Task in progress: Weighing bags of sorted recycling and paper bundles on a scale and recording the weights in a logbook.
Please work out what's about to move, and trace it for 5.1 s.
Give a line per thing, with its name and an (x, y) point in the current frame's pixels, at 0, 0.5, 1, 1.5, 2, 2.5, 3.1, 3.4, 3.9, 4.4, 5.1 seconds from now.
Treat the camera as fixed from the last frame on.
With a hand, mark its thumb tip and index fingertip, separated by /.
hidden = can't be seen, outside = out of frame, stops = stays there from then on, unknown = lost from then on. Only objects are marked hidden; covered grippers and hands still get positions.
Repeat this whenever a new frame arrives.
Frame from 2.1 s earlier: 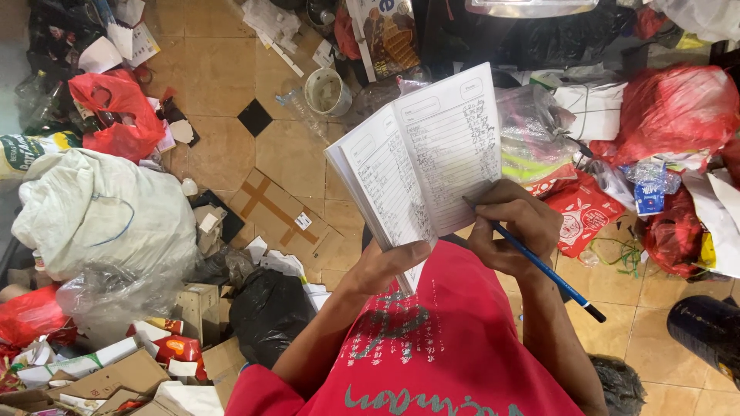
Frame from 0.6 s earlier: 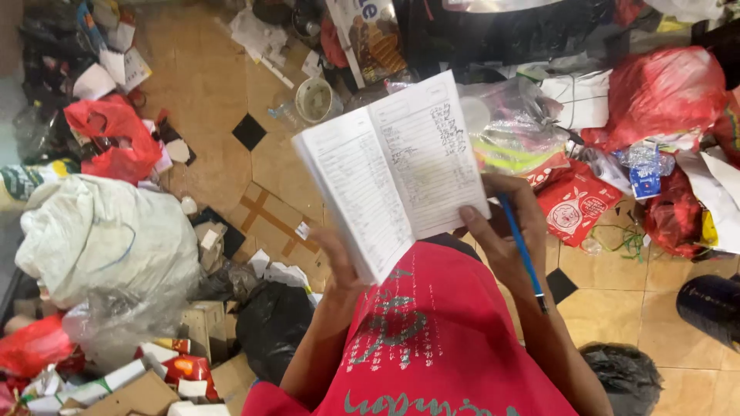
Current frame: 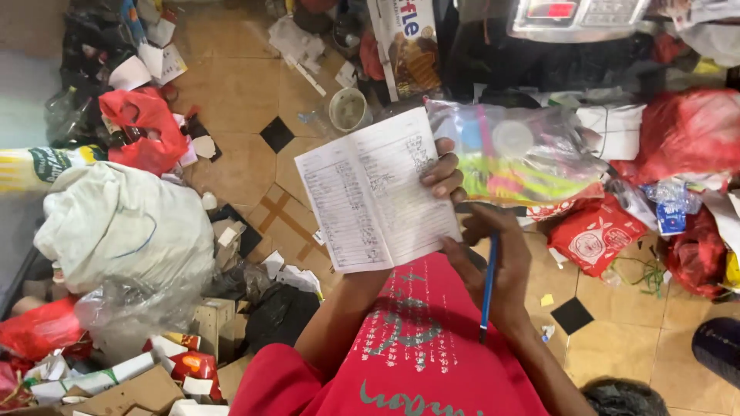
open handwritten logbook: (376, 191) (344, 190) (345, 193) (343, 193) (342, 191) (337, 197) (335, 199) (336, 199) (340, 196) stops
blue pen: (489, 283) (476, 306) (481, 302) (476, 297) (474, 293) (477, 299) (473, 298) (477, 297) (477, 293) (488, 291) (481, 288)
left hand: (373, 149)/(445, 143) (368, 146)/(409, 171) (381, 158)/(419, 184) (380, 151)/(418, 185) (380, 152)/(417, 187) (380, 152)/(416, 185) (377, 154)/(411, 188) (376, 151)/(415, 184) (377, 155)/(416, 187) (370, 153)/(414, 185) (362, 151)/(409, 180)
right hand: (446, 240)/(472, 208) (439, 251)/(434, 237) (432, 242)/(439, 236) (429, 242)/(435, 233) (428, 240)/(433, 234) (433, 243)/(438, 238) (429, 238)/(432, 236) (432, 238)/(436, 235) (431, 235)/(436, 231) (449, 229)/(451, 229) (438, 231)/(438, 228)

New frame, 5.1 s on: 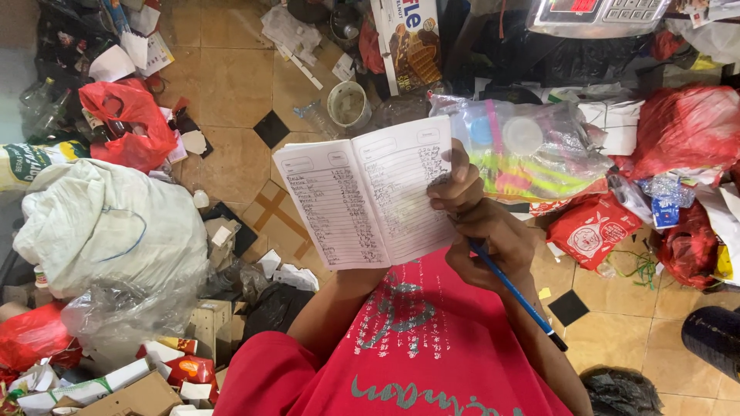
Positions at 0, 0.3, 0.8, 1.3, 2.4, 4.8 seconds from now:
open handwritten logbook: (370, 194) (368, 195) (366, 196) (366, 179) (484, 149) hidden
blue pen: (513, 291) (512, 291) (512, 291) (540, 236) (497, 163) hidden
clear red-striped bag of plastics: (518, 149) (518, 149) (518, 149) (518, 149) (518, 149) (486, 152)
left hand: (396, 149)/(449, 181) (396, 146)/(451, 178) (396, 149)/(447, 179) (372, 131)/(440, 132) (503, 111)/(551, 104) unknown
right hand: (465, 230)/(468, 229) (459, 233)/(465, 228) (463, 226)/(468, 226) (514, 192)/(520, 188) (510, 234)/(514, 191) (539, 148)/(539, 151)

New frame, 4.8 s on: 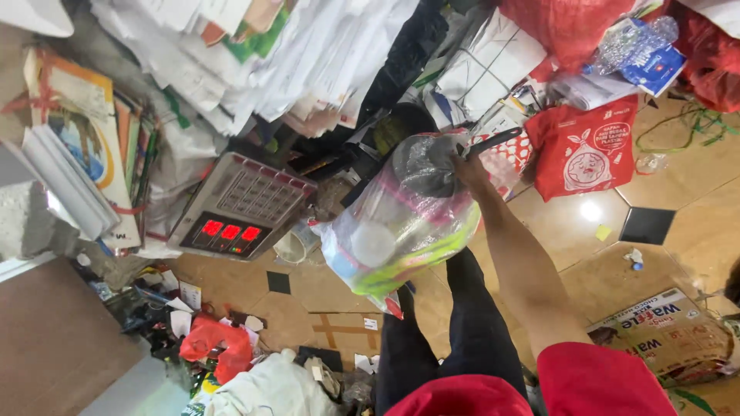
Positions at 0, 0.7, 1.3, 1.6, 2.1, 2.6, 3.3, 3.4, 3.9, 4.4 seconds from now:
clear red-striped bag of plastics: (402, 214) (385, 244) (565, 341) outside outside outside outside stops
right hand: (450, 153)/(458, 148) (428, 233)/(414, 235) (573, 395)/(551, 396) outside outside outside outside outside outside outside

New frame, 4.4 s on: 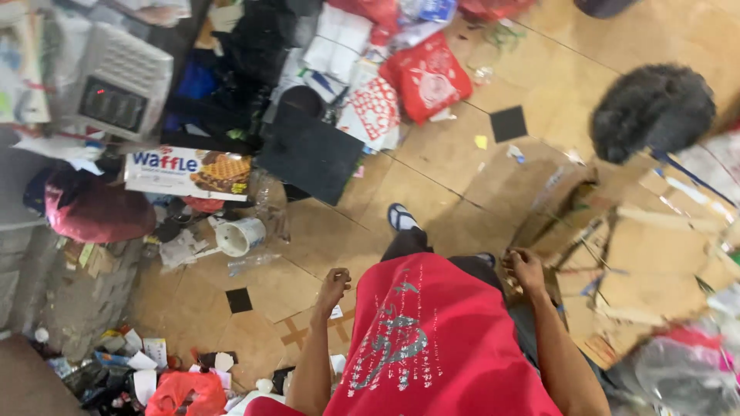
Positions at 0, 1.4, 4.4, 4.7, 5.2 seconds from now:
tied bundle of white paper: (338, 43) (338, 43) (370, 25) (384, 31) (434, 65)
left hand: (347, 270)/(347, 268) (367, 155)/(367, 152) (423, 209)/(397, 216) (429, 207)/(399, 209) (414, 222)/(411, 230)
right hand: (514, 249)/(508, 247) (449, 63)/(449, 65) (378, 46)/(382, 40) (392, 39)/(398, 42) (435, 87)/(449, 81)

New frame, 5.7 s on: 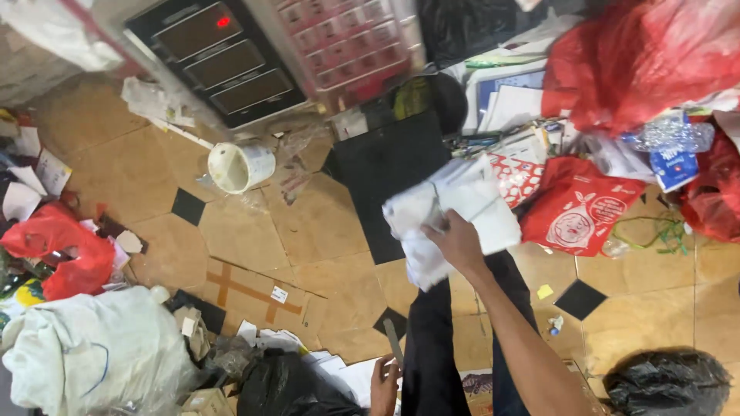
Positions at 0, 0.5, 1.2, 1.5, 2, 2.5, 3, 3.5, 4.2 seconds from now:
tied bundle of white paper: (451, 217) (396, 161) (379, 150) stops
paper bundle with red-and-white patterned top: (517, 171) (517, 171) (517, 171) (517, 171) (517, 171) (486, 153) (480, 157) (489, 166) (568, 179)
left hand: (395, 361)/(394, 355) (398, 376)/(398, 370) (402, 336)/(401, 332) (433, 335)/(408, 316) (426, 332)/(406, 308) (422, 332)/(403, 314) (423, 334)/(405, 314) (434, 317)/(417, 299) (432, 316)/(417, 302)
right hand: (422, 229)/(444, 226) (370, 188)/(377, 169) (480, 202)/(481, 193) (513, 208)/(512, 208) (468, 184)/(493, 166) (474, 178)/(490, 163) (480, 170)/(487, 169) (504, 173)/(503, 182) (551, 200)/(547, 206)

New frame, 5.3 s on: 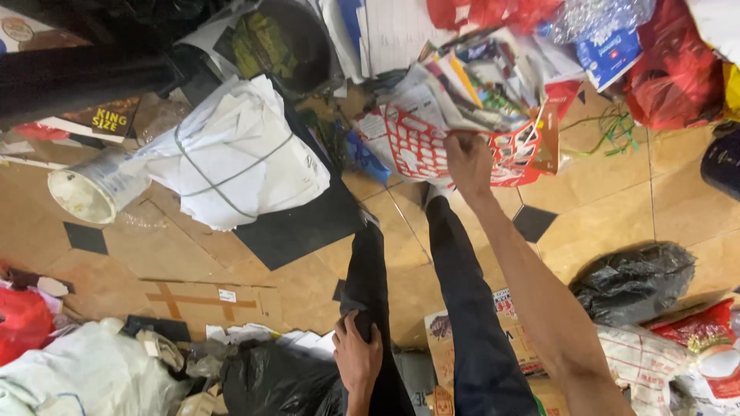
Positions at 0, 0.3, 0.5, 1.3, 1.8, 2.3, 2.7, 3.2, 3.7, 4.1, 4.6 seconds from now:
tied bundle of white paper: (237, 153) (237, 153) (237, 153) (273, 162) (280, 158) (276, 193) (303, 203) (294, 198) (299, 176) (294, 182) (294, 182)
paper bundle with red-and-white patterned top: (468, 116) (477, 101) (450, 87) stops
left hand: (373, 324)/(353, 312) (375, 323)/(354, 311) (375, 327)/(353, 316) (353, 342)/(345, 331) (352, 352)/(347, 343) (357, 352)/(353, 341) (348, 355)/(345, 343) (341, 356)/(344, 347) (339, 360)/(343, 351) (334, 351)/(337, 339) (286, 343)/(285, 329)
right hand: (454, 136)/(457, 153) (474, 118)/(473, 127) (514, 60)/(515, 63) (265, 210)/(254, 175) (255, 183)/(261, 175) (262, 205)/(278, 199) (288, 223)/(296, 217) (297, 206)/(303, 209) (301, 186)/(307, 181) (314, 200)/(323, 194) (444, 270)/(448, 267)

